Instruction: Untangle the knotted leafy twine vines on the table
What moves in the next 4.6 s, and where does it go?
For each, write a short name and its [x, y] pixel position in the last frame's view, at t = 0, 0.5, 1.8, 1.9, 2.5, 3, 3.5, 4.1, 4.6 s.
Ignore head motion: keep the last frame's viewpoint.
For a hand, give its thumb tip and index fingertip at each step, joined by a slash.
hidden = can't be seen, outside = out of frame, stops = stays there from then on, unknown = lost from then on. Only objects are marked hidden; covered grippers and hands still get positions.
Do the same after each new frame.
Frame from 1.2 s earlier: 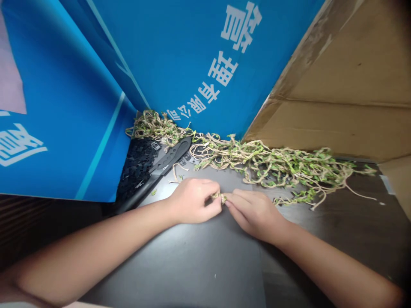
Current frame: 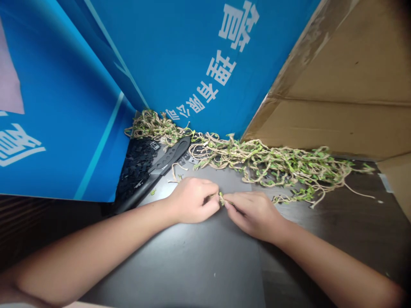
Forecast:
knotted leafy twine vine: [222, 198] [222, 199] [220, 199] [222, 200] [225, 204] [224, 199] [223, 197] [227, 192] [228, 194]
left hand: [215, 198]/[210, 204] [216, 199]/[210, 205] [217, 207]/[224, 189] [219, 213]/[231, 192] [222, 207]/[222, 208] [218, 204]/[223, 209] [220, 203]/[231, 207] [224, 197]/[227, 204] [225, 200]/[229, 204]
right hand: [228, 205]/[225, 207] [228, 206]/[225, 208] [226, 205]/[227, 207] [226, 204]/[228, 208] [231, 209]/[236, 215] [231, 199]/[226, 195] [232, 198]/[223, 187] [228, 200]/[228, 201] [224, 208]/[229, 211]

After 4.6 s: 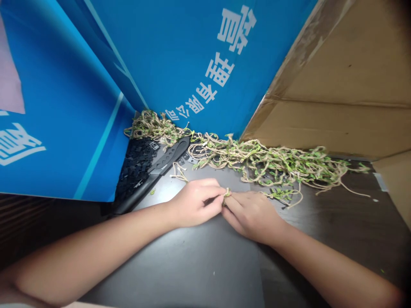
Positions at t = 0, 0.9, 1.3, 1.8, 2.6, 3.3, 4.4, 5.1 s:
knotted leafy twine vine: [227, 193] [225, 200] [224, 200] [223, 198] [225, 198] [223, 195] [225, 191] [224, 186]
left hand: [224, 198]/[228, 203] [220, 204]/[219, 210] [221, 205]/[223, 204] [220, 200]/[222, 199] [223, 200]/[223, 198] [221, 195]/[224, 193] stops
right hand: [223, 207]/[228, 210] [226, 203]/[230, 200] [226, 203]/[229, 203] [226, 203]/[226, 201] [230, 195]/[226, 197] [232, 194]/[228, 193] [232, 196]/[228, 195] [232, 194]/[232, 190]

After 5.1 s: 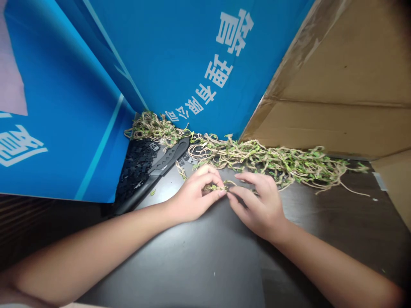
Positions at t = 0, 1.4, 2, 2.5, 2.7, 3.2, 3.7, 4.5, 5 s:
left hand: [224, 192]/[224, 193] [216, 195]/[217, 194] [214, 193]/[215, 192] [214, 194]/[216, 193] [215, 194]/[216, 195] [214, 192]/[215, 192] stops
right hand: [232, 194]/[232, 190] [227, 196]/[227, 192] [226, 198]/[227, 195] [231, 205]/[233, 207] [229, 203]/[230, 204] [228, 201]/[226, 203] [233, 208]/[236, 210] [225, 196]/[222, 187] [231, 197]/[219, 186]

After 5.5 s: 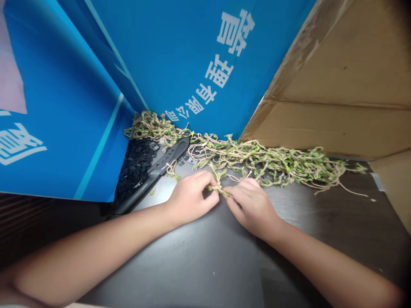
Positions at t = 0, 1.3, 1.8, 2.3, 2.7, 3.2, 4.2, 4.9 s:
knotted leafy twine vine: [220, 187] [224, 191] [225, 193] [224, 186] [237, 195] [220, 193] [222, 192] [222, 198]
left hand: [213, 191]/[214, 190] [210, 188]/[212, 186] [213, 193]/[213, 192] [213, 188]/[211, 189] [214, 192]/[213, 192] [219, 196]/[214, 197] [219, 195]/[219, 196] [219, 199]/[218, 201]
right hand: [229, 195]/[225, 196] [241, 196]/[234, 199] [239, 195]/[233, 202] [239, 195]/[224, 189] [274, 198]/[275, 203] [224, 194]/[214, 186] [229, 198]/[225, 197] [227, 203]/[224, 202]

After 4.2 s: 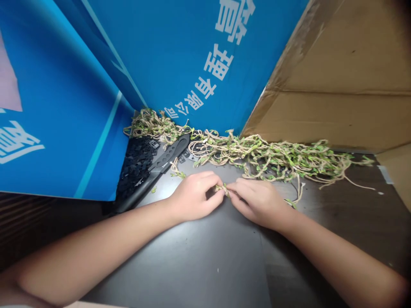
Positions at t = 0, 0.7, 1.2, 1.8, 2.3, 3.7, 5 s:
left hand: [221, 191]/[221, 193] [221, 195]/[221, 197] [220, 195]/[219, 198] [220, 195]/[216, 200] [220, 196]/[211, 201] [217, 191]/[211, 200] [215, 192]/[220, 190]
right hand: [231, 194]/[227, 193] [230, 199]/[226, 198] [229, 198]/[226, 198] [229, 201]/[226, 202] [228, 200]/[229, 200] [228, 201]/[223, 196] [228, 200]/[227, 201]

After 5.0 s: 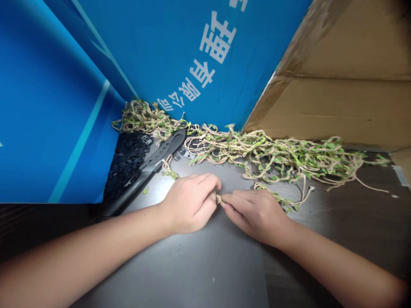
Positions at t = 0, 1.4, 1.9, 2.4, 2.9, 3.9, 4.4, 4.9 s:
knotted leafy twine vine: [218, 198] [221, 196] [226, 191] [226, 187] [228, 189] [226, 196] [223, 195] [221, 197]
left hand: [212, 195]/[218, 193] [212, 200]/[218, 203] [222, 201]/[223, 204] [221, 197]/[230, 196] [222, 198]/[233, 194] [224, 201]/[221, 202] [219, 199]/[221, 200] [216, 199]/[221, 198]
right hand: [227, 204]/[225, 205] [229, 199]/[228, 196] [231, 196]/[222, 188] [228, 199]/[229, 203] [227, 199]/[229, 204] [229, 200]/[230, 200] [228, 199]/[227, 199] [226, 204]/[225, 205]

